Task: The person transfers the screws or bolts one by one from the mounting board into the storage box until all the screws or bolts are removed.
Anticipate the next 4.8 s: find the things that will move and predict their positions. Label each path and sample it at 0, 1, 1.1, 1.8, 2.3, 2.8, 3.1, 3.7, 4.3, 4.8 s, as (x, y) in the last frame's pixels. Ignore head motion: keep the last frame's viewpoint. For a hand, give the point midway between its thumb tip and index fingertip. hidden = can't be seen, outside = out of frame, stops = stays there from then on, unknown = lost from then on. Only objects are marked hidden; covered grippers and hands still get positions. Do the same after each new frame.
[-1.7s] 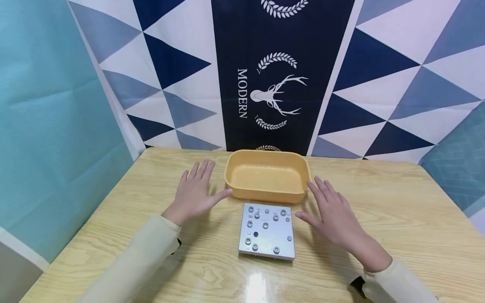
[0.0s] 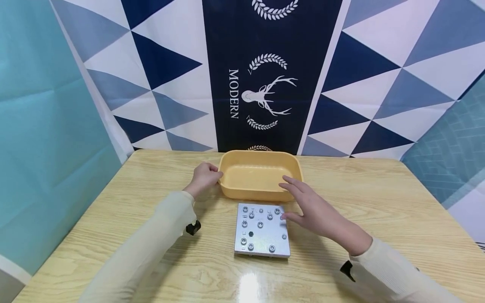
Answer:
small silver screw: hidden hidden hidden hidden hidden hidden hidden (281, 218) (280, 208) (277, 186)
right hand: (289, 201) (288, 221) (288, 221) (288, 219) (288, 220) (288, 220) (288, 221) (288, 217) (291, 203) (287, 185)

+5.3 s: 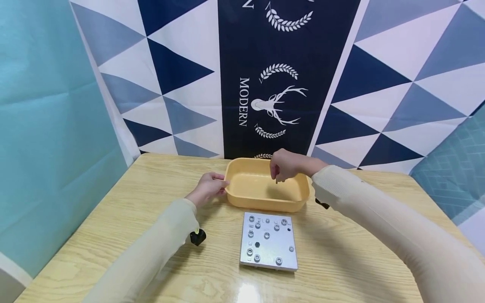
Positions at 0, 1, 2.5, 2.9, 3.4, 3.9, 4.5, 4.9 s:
right hand: (284, 179) (276, 178) (290, 219) (293, 227) (292, 228) (294, 228) (294, 226) (294, 223)

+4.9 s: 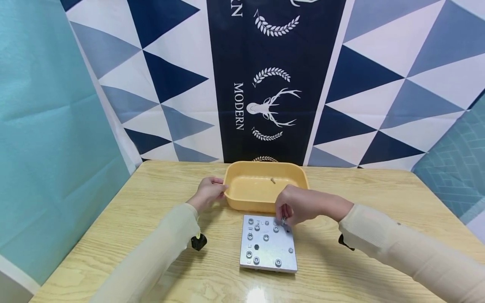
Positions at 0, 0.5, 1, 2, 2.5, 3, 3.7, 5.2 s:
thick silver bolt: (284, 222) (286, 219) (282, 211) (278, 193) (275, 184) (272, 182) (267, 180) (267, 180)
right hand: (292, 222) (295, 217) (291, 213) (285, 192) (282, 184) (284, 182) (278, 170) (271, 224)

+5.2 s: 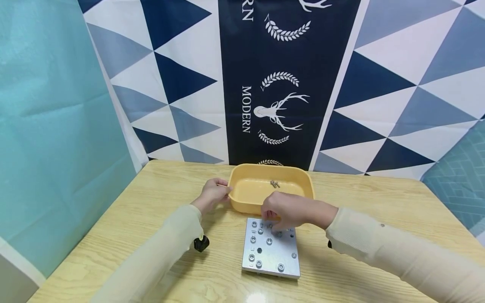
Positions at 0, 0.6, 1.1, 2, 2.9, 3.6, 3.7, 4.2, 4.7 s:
small silver screw: (271, 226) hidden hidden (270, 224) (270, 212) (272, 189) (272, 187) (271, 180) (279, 191)
right hand: (276, 229) (276, 230) (277, 230) (277, 223) (279, 210) (281, 188) (280, 186) (281, 175) (286, 170)

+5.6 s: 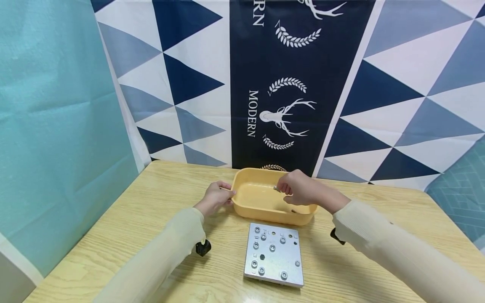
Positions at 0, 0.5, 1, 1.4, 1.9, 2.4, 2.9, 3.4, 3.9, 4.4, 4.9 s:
right hand: (289, 196) (292, 208) (293, 235) (302, 264) (299, 276) (302, 273) (302, 272) (298, 279) (309, 268) (308, 265) (311, 262)

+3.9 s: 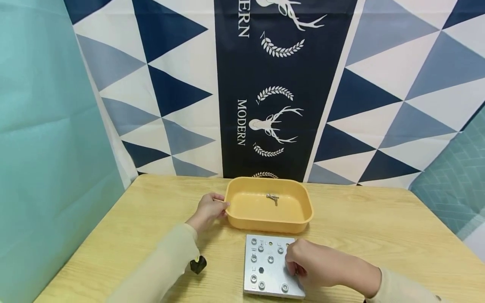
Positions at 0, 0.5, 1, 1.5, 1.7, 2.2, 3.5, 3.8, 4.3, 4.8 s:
small silver screw: hidden hidden hidden (296, 268) (296, 266) (294, 251) (288, 209) (279, 204) (270, 199) (264, 199)
right hand: (307, 276) (305, 272) (308, 269) (308, 268) (307, 264) (306, 248) (296, 205) (287, 200) (279, 192) (276, 194)

